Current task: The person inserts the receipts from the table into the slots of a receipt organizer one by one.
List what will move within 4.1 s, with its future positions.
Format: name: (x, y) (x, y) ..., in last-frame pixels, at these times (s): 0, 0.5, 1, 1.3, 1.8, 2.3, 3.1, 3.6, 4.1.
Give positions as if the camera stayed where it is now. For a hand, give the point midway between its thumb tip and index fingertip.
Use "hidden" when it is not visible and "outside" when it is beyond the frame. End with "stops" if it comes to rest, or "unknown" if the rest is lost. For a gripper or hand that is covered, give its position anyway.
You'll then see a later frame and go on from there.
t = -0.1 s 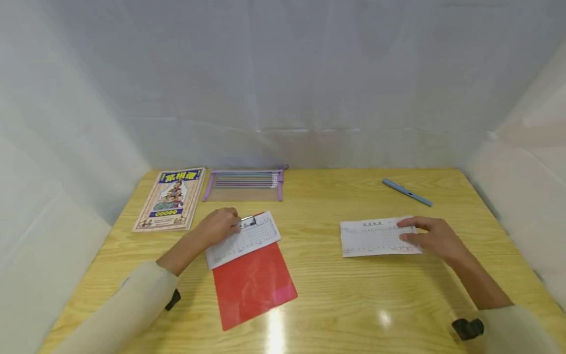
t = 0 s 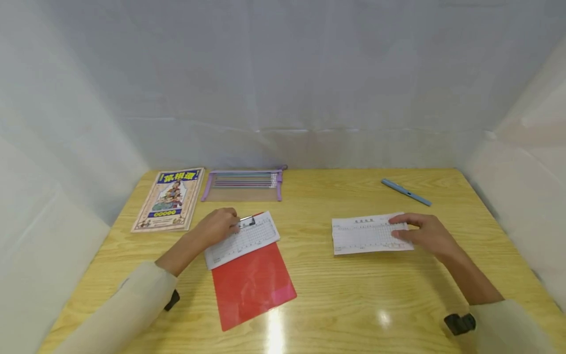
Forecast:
white paper receipt: (371, 234) (311, 240) (262, 244) (246, 249) (244, 245) (244, 244) (243, 243) stops
right hand: (380, 225) (320, 225) (273, 230) (263, 235) (259, 233) (260, 231) (259, 230) (259, 227) (257, 224)

